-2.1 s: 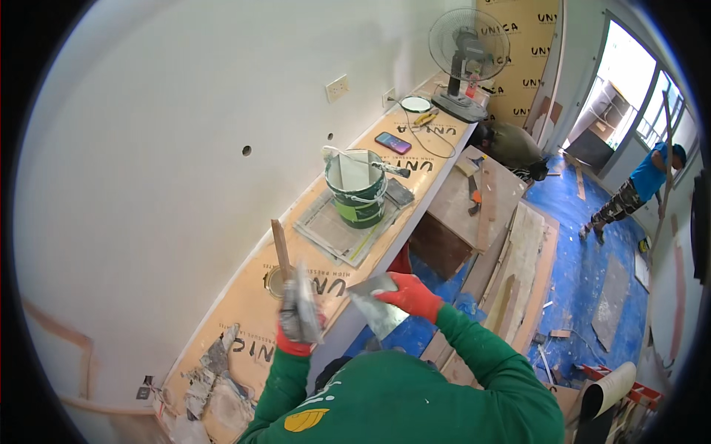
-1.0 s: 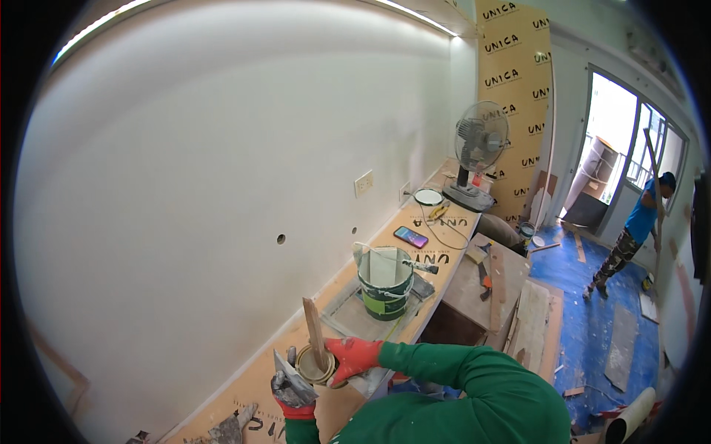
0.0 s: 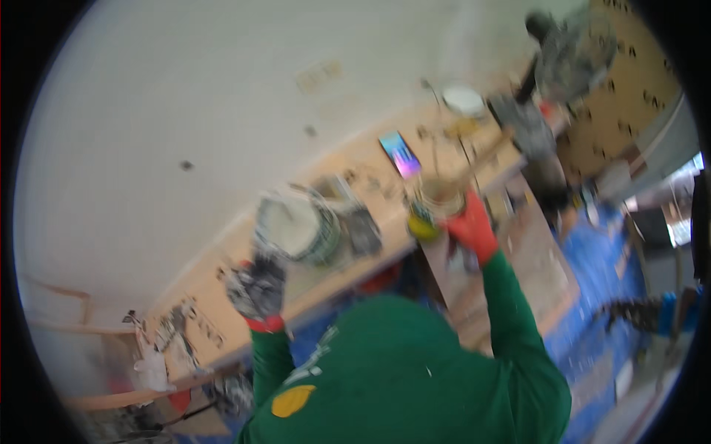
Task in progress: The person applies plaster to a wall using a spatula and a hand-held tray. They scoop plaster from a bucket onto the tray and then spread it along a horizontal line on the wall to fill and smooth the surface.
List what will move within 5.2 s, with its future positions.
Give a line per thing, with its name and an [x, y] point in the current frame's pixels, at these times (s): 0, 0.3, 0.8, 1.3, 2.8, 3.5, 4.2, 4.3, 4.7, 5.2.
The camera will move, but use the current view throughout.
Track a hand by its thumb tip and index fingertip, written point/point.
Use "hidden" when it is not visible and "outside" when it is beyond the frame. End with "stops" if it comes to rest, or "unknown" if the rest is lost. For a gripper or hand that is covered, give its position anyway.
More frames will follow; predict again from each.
yellow tin can: [434, 208] [452, 185] [410, 209] stops
wooden stir stick: [478, 163] [493, 158] [435, 193] stops
green plaster bucket with brush: [295, 228] [295, 228] [295, 228] [304, 221] [185, 321] [200, 301] [327, 210] [331, 212] [324, 216] [324, 216]
stack of newspapers: [328, 222] [328, 222] [328, 222] [278, 255] [215, 299] [215, 299] [235, 279] [238, 275] [238, 278] [226, 283]
dark gray sandpaper piece: [362, 232] [362, 232] [362, 232] [368, 242] [243, 320] stops
metal scraper blade: [239, 283] [237, 294] [225, 294] [260, 255] [175, 358] [188, 358] [215, 325] [225, 324] [220, 329] [213, 317]
metal scraper blade: [461, 255] [466, 233] [431, 258] [383, 263] [254, 302] [232, 317] [399, 249] [408, 261] [317, 298] [251, 329]
left hand: [230, 278]/[245, 274] [235, 288]/[250, 297] [216, 288]/[228, 291] [248, 257]/[257, 246] [167, 361]/[167, 352] [177, 359]/[176, 343] [200, 329]/[202, 326] [209, 327]/[210, 323] [208, 333]/[209, 328] [203, 320]/[205, 315]
right hand: [439, 223]/[451, 186] [452, 194]/[467, 171] [414, 229]/[430, 198] [345, 227]/[345, 214] [211, 285]/[224, 275] [200, 300]/[202, 297] [367, 201]/[369, 205] [379, 205]/[375, 217] [277, 269]/[292, 238] [215, 262]/[221, 263]

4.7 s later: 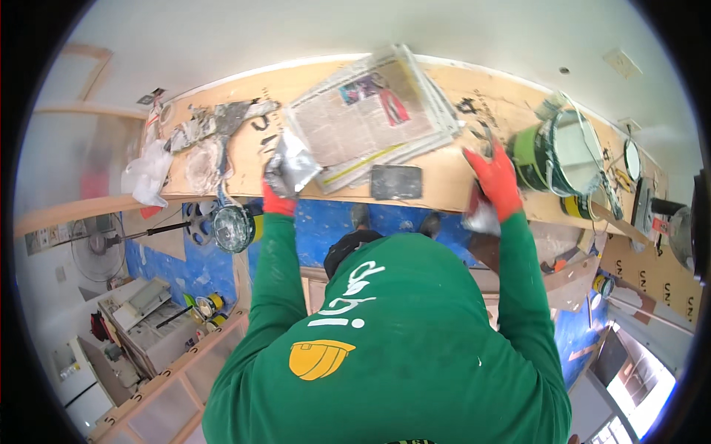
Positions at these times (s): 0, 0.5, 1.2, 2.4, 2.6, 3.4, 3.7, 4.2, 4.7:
stack of newspapers: [367, 117] [353, 114] [203, 122] [204, 137] stops
plaster-stained gray rag: [220, 122] [220, 122] [220, 122] [273, 107] [264, 109] [225, 115] [260, 107] stops
metal scraper blade: [297, 161] [304, 143] [136, 224] [207, 249] [209, 254] [194, 222] [217, 188] [343, 157] [492, 148]
metal scraper blade: [481, 213] [373, 193] [239, 176] [296, 132] [283, 137] [231, 158] [349, 151] [574, 274] [556, 240]
left hand: [277, 159]/[280, 151] [284, 139]/[290, 134] [134, 229]/[136, 203] [193, 251]/[197, 232] [195, 259]/[200, 241] [191, 213]/[198, 193] [211, 187]/[219, 179] [328, 132]/[356, 120] [494, 127]/[504, 121]
right hand: [468, 154]/[491, 135] [386, 85]/[386, 91] [215, 148]/[222, 124] [271, 115]/[272, 113] [255, 129]/[250, 127] [232, 130]/[239, 119] [376, 108]/[345, 118] [611, 234]/[601, 235] [587, 180]/[580, 169]

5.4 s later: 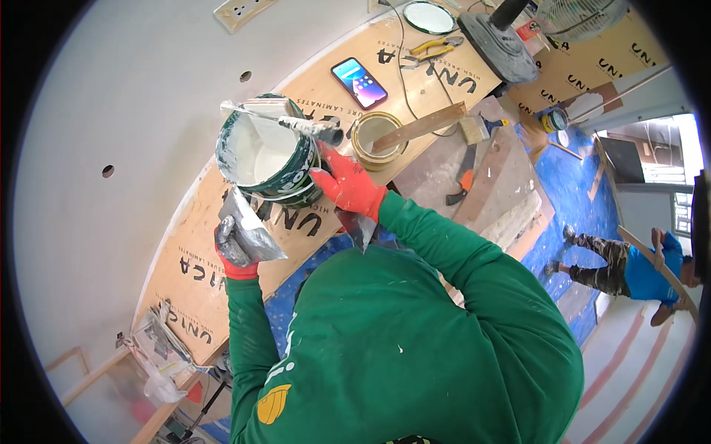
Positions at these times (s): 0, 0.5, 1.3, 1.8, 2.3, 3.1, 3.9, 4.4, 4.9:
yellow tin can: [378, 141] [378, 141] [363, 185] [268, 262] [276, 258] [218, 270] [183, 328] stops
wooden stir stick: [419, 128] [419, 128] [354, 200] [313, 248] [310, 252] [217, 227] [228, 228] [236, 243] [218, 308]
green plaster bucket with brush: [270, 152] [278, 140] stops
metal scraper blade: [251, 226] [247, 207] [201, 307] [221, 317] [228, 301] [225, 274] [241, 264] [215, 265] [224, 253]
metal scraper blade: [358, 226] [368, 232] [417, 213] [305, 295] [330, 320] [285, 279] [289, 282] [297, 319] [279, 359]
left hand: [224, 223]/[229, 219] [220, 202]/[224, 202] [184, 310]/[183, 281] [202, 315]/[207, 293] [209, 297]/[225, 272] [203, 273]/[215, 250] [220, 258]/[224, 252] [196, 263]/[204, 255] [205, 250]/[214, 237]
right hand: [314, 176]/[316, 144] [321, 173]/[331, 148] [362, 193]/[372, 135] [251, 263]/[257, 210] [288, 282]/[307, 252] [219, 254]/[240, 224] [221, 246]/[230, 224] [223, 249]/[233, 233] [208, 319]/[205, 295]

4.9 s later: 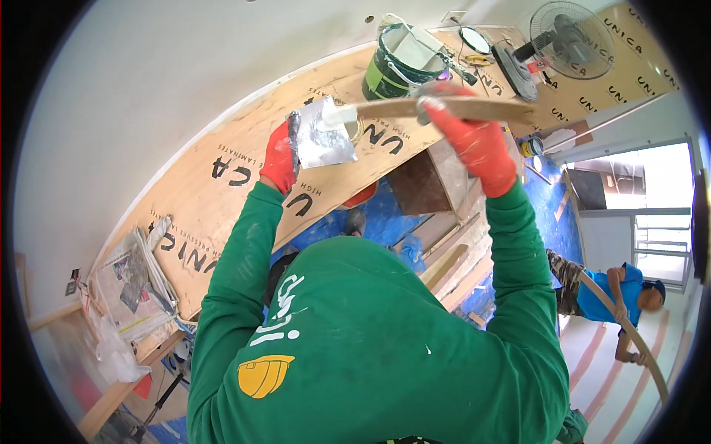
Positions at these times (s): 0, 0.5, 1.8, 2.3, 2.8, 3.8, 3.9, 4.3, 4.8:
wooden stir stick: [428, 109] [423, 151] [370, 112] [433, 99] [427, 122] [373, 100] stops
metal scraper blade: [323, 134] [321, 133] [307, 136] [307, 140] [321, 134] [292, 124] [277, 122] [217, 119] [190, 136]
metal scraper blade: [448, 194] [456, 223] [405, 183] [465, 182] [454, 208] [424, 188] [416, 206] [393, 241] [301, 181]
left hand: [303, 124]/[316, 116] [292, 116]/[312, 114] [279, 126]/[293, 122] [284, 131]/[295, 128] [300, 124]/[308, 117] [262, 147]/[262, 124] [252, 155]/[245, 126] [175, 136]/[192, 116] [199, 168]/[155, 159]
right hand: [429, 106]/[424, 91] [406, 160]/[404, 131] [352, 123]/[358, 117] [445, 94]/[441, 91] [417, 119]/[415, 104] [417, 130]/[409, 130] [428, 163]/[415, 175] [386, 230]/[386, 226] [308, 188]/[307, 163]

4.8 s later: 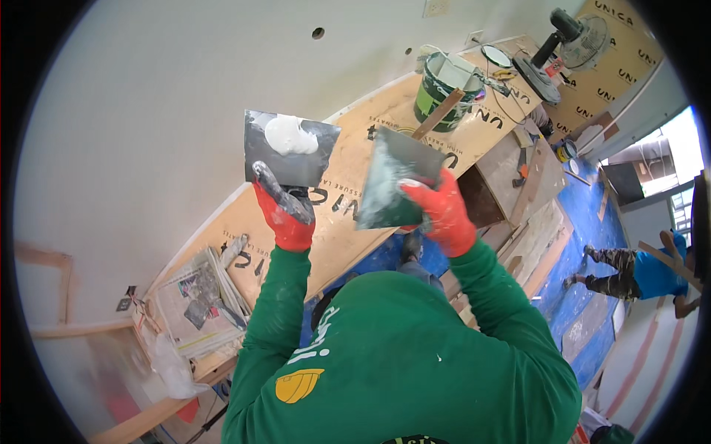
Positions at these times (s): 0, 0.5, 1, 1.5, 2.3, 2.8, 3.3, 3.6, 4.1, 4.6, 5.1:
metal scraper blade: [289, 149] [290, 139] [330, 125] [272, 229] [268, 215] [268, 205] [271, 210] [279, 219] [288, 230] [302, 236] [184, 148]
metal scraper blade: [398, 180] [340, 155] [354, 90] outside hidden hidden hidden hidden hidden hidden hidden
left hand: [294, 179]/[258, 164] [284, 173]/[268, 148] [310, 143]/[300, 123] [251, 223]/[257, 213] [262, 147]/[265, 144] [272, 134]/[275, 134] [277, 140]/[282, 140] [277, 159]/[283, 158] [272, 207]/[279, 203] [282, 231]/[291, 225] [163, 166]/[171, 147]
right hand: [406, 184]/[399, 167] [350, 146]/[346, 143] [361, 109]/[356, 87] outside unknown

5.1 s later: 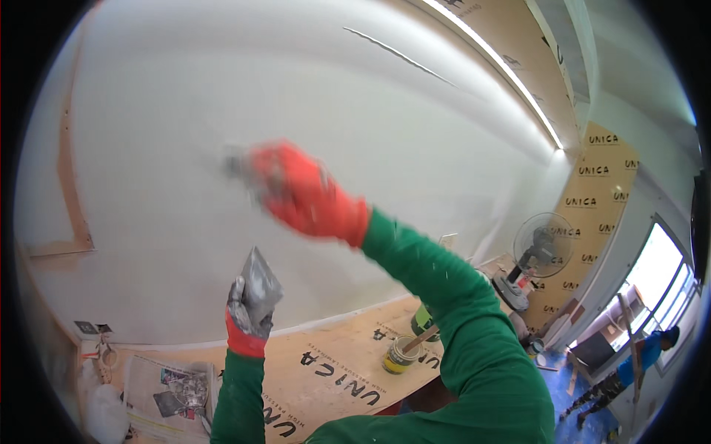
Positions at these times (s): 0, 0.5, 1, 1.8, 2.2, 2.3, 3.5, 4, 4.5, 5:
metal scraper blade: [260, 285] [314, 247] [420, 214] [394, 256] [373, 277] [366, 284] [264, 298] [400, 237] [415, 251] [399, 255]
metal scraper blade: [239, 166] [357, 225] [444, 218] [496, 117] [467, 85] [456, 75] [269, 265] [412, 224] [490, 132] [490, 129]
left hand: [237, 285]/[249, 277] [306, 253]/[277, 231] [411, 239]/[419, 222] [383, 270]/[383, 257] [361, 287]/[363, 271] [352, 295]/[355, 280] [265, 286]/[257, 268] [393, 265]/[401, 236] [404, 269]/[412, 252] [389, 274]/[395, 257]
right hand: [255, 202]/[231, 172] [385, 250]/[368, 235] [462, 208]/[450, 208] [495, 114]/[495, 113] [465, 84]/[464, 88] [452, 73]/[452, 77] [304, 277]/[270, 267] [430, 217]/[408, 217] [490, 140]/[491, 130] [488, 134]/[488, 133]

